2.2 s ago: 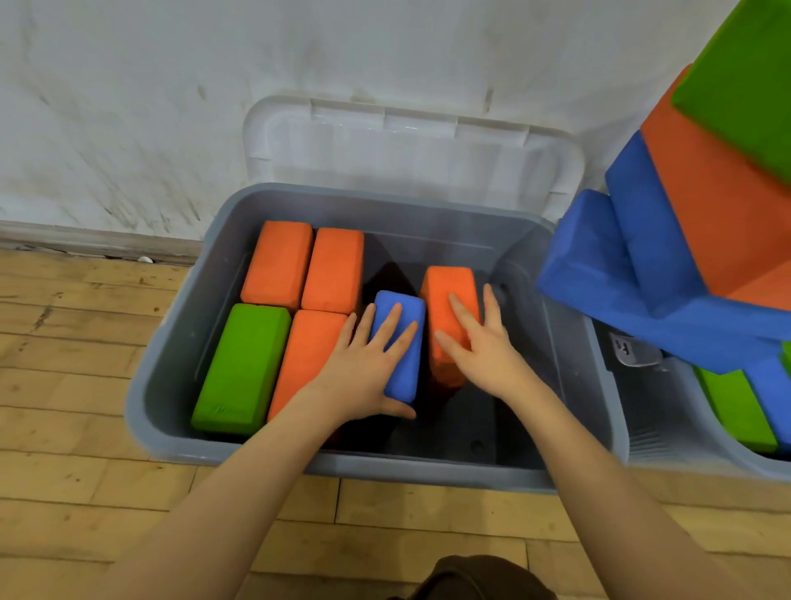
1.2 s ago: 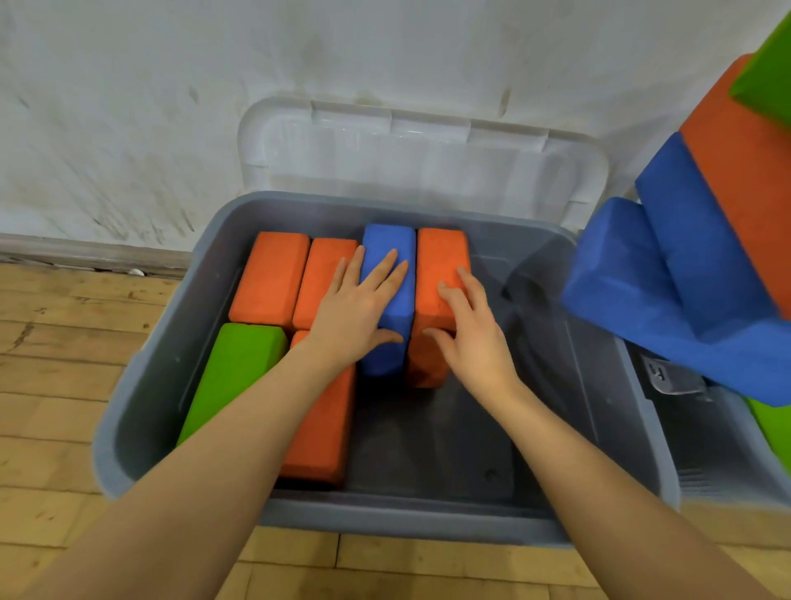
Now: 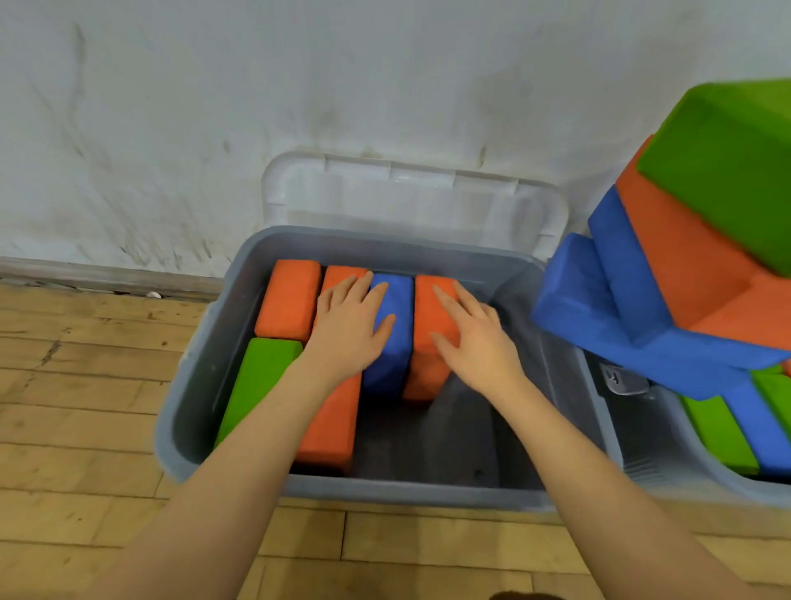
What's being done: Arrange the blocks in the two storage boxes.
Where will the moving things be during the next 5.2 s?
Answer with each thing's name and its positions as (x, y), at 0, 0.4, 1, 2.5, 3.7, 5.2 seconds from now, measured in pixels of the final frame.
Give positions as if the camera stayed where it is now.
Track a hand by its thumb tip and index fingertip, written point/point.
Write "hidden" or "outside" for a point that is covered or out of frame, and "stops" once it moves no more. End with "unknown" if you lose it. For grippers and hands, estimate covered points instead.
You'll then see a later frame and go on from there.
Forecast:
green foam block: (729, 167) (729, 167) outside (595, 204) (313, 288) (381, 374)
orange foam block: (698, 266) (698, 266) (698, 266) outside (439, 315) (476, 405)
left hand: (394, 310)/(380, 278) (525, 149)/(506, 108) outside/(783, 89) (626, 220)/(574, 186) (333, 290)/(320, 246) (427, 406)/(399, 348)
right hand: (435, 331)/(438, 281) (667, 163)/(687, 93) outside (716, 289)/outside (412, 296)/(439, 201) (475, 352)/(492, 311)

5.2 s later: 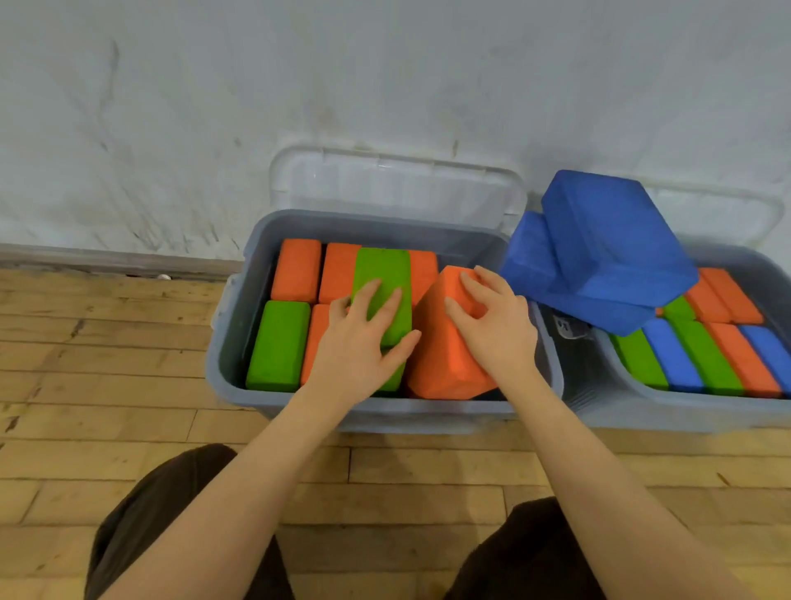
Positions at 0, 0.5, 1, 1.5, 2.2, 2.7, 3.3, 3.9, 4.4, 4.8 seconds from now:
green foam block: (382, 309) (398, 330) (388, 336) (388, 344) (402, 337) stops
orange foam block: (451, 334) (446, 343) (434, 344) (426, 356) stops
blue foam block: (615, 238) (615, 238) (615, 238) (615, 238) (615, 238) (615, 238) (664, 209) (648, 134) (521, 160) (492, 173)
blue foam block: (562, 285) (562, 285) (562, 285) (562, 285) (562, 285) (562, 285) (562, 285) (584, 268) (585, 265) (576, 278)
left hand: (416, 331)/(394, 295) (414, 349)/(410, 328) (394, 336)/(379, 298) (398, 347)/(384, 311) (390, 312)/(380, 287) (443, 260)/(428, 240) (602, 277)/(605, 230) (575, 227)/(587, 158) (483, 213)/(473, 181) (489, 220)/(475, 183)
right hand: (449, 294)/(462, 266) (431, 317)/(444, 291) (420, 322)/(429, 290) (417, 340)/(420, 313) (416, 316)/(431, 288) (492, 271)/(485, 257) (625, 272)/(645, 242) (607, 204)/(624, 172) (562, 207)/(569, 185) (506, 271)/(517, 230)

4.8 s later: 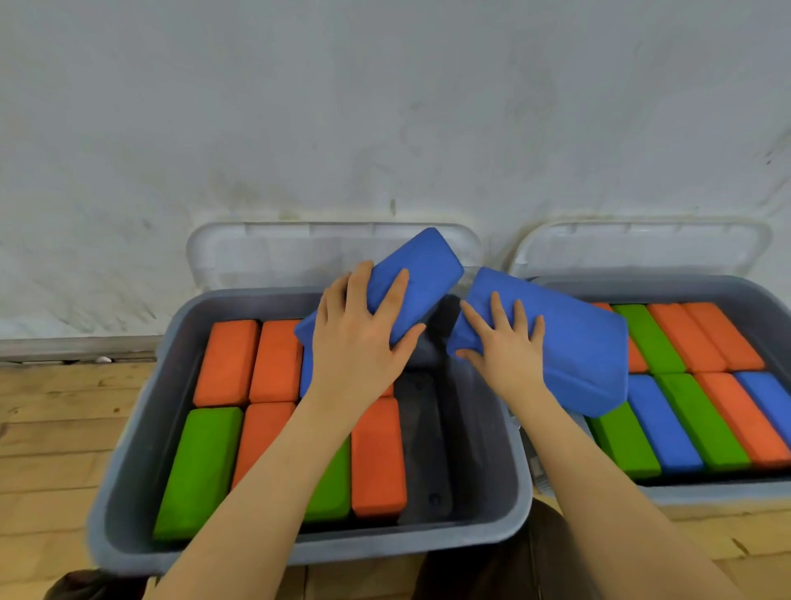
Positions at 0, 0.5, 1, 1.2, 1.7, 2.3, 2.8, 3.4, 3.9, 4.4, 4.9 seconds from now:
blue foam block: (389, 291) (356, 259) (250, 310) (263, 334) (297, 334) (416, 286) (429, 292) (432, 263) (432, 298) (416, 356) (416, 356)
blue foam block: (544, 340) (472, 275) (356, 320) (345, 330) (389, 320) (458, 406) (457, 425) (449, 428) (447, 432) (432, 439) (438, 448)
left hand: (414, 318)/(395, 273) (373, 294)/(345, 257) (266, 332)/(232, 301) (282, 354)/(247, 314) (323, 347)/(300, 292) (457, 335)/(429, 288) (466, 339)/(441, 294) (476, 293)/(446, 255) (461, 327)/(445, 288) (411, 401)/(417, 370) (406, 402)/(409, 374)
right hand: (458, 348)/(467, 299) (447, 288)/(470, 238) (339, 308)/(361, 256) (319, 326)/(318, 270) (367, 350)/(385, 281) (456, 450)/(481, 398) (449, 472)/(455, 402) (447, 496)/(442, 422) (446, 496)/(439, 430) (429, 466)/(425, 426) (412, 444)/(427, 395)

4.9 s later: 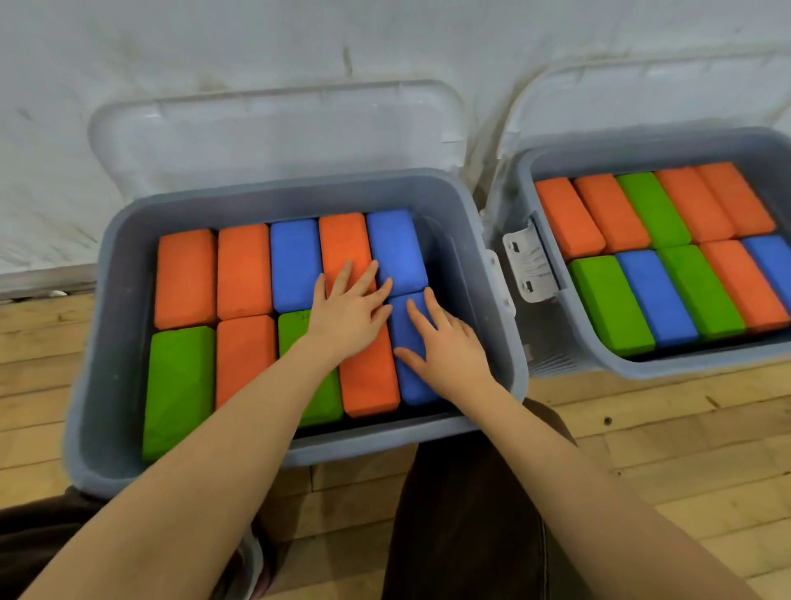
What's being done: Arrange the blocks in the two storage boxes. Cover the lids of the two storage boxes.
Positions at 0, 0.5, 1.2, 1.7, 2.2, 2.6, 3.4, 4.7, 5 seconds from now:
white plastic box lid: (279, 136) (279, 136) (279, 136) (279, 136) (281, 142) (278, 141) (278, 153) (292, 324) (284, 328)
left hand: (387, 304)/(389, 275) (367, 303)/(351, 265) (349, 294)/(344, 264) (249, 142)/(224, 93) (231, 114)/(229, 96) (224, 99)/(225, 101) (165, 125)/(166, 93) (295, 464)/(294, 432) (263, 442)/(271, 410)
right hand: (397, 346)/(410, 295) (396, 299)/(403, 268) (383, 279)/(387, 255) (310, 130)/(315, 75) (298, 121)/(317, 107) (314, 99)/(320, 96) (351, 123)/(319, 84) (360, 442)/(348, 418) (321, 427)/(319, 397)

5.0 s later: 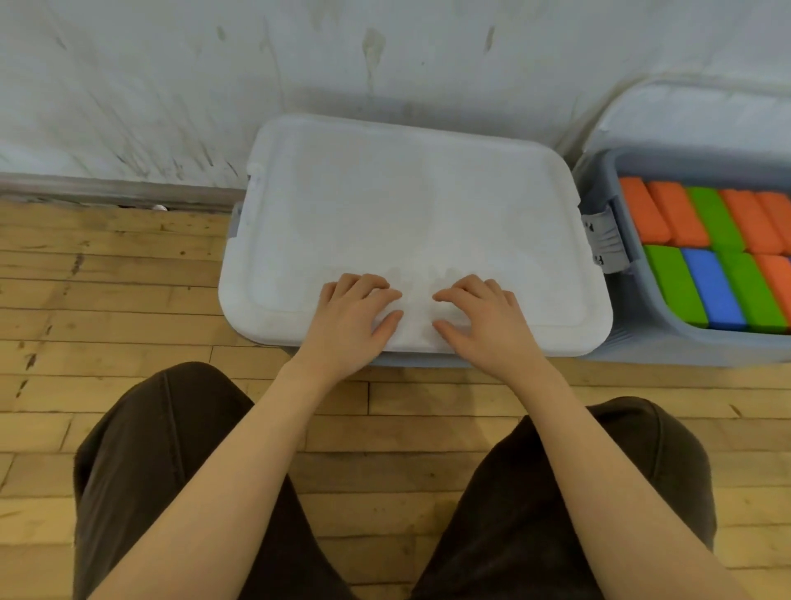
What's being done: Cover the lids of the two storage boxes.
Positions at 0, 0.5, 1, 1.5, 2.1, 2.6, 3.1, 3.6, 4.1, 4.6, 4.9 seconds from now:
left hand: (398, 312)/(393, 300) (265, 222)/(236, 191) (255, 230)/(217, 200) (248, 226)/(234, 196) (443, 233)/(438, 223) (556, 241)/(550, 210) (557, 240)/(550, 211) (541, 243)/(545, 212) (526, 175)/(535, 149) (703, 142)/(698, 123) (748, 107)/(738, 68)
right hand: (437, 317)/(434, 296) (299, 241)/(297, 209) (290, 237)/(288, 208) (288, 233)/(287, 211) (518, 224)/(523, 207) (580, 220)/(592, 207) (561, 222)/(583, 200) (573, 228)/(576, 211) (603, 182)/(607, 172) (780, 161)/(781, 147) (784, 121)/outside

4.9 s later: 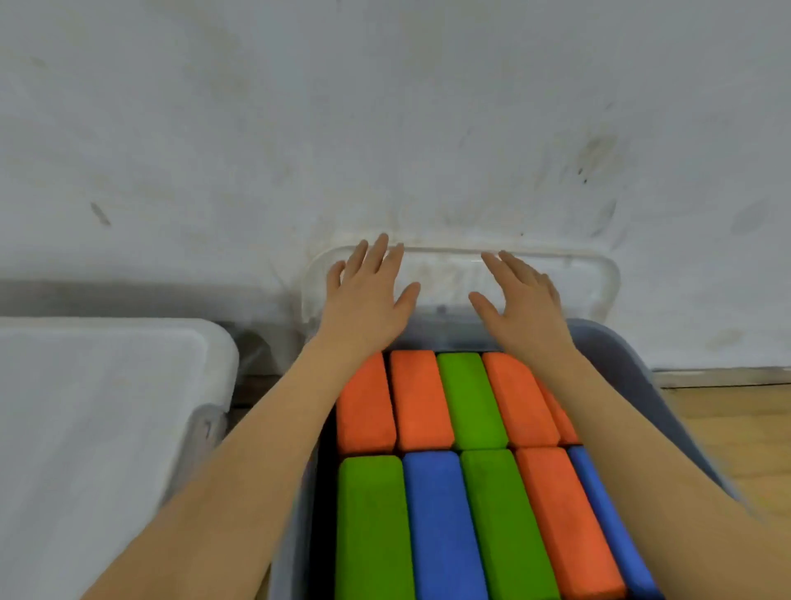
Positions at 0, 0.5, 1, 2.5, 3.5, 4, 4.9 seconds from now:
white plastic box lid: (460, 285) (472, 292) (485, 273) (505, 460) (526, 478) stops
left hand: (411, 279)/(397, 237) (423, 267)/(408, 262) (426, 213)/(415, 208) outside (333, 451)/(301, 387) (332, 450)/(290, 380) (364, 460)/(352, 407)
right hand: (474, 290)/(487, 252) (477, 275)/(479, 263) (513, 227)/(507, 224) outside/(551, 585) (364, 467)/(371, 419) (359, 456)/(369, 421) (443, 463)/(437, 429)

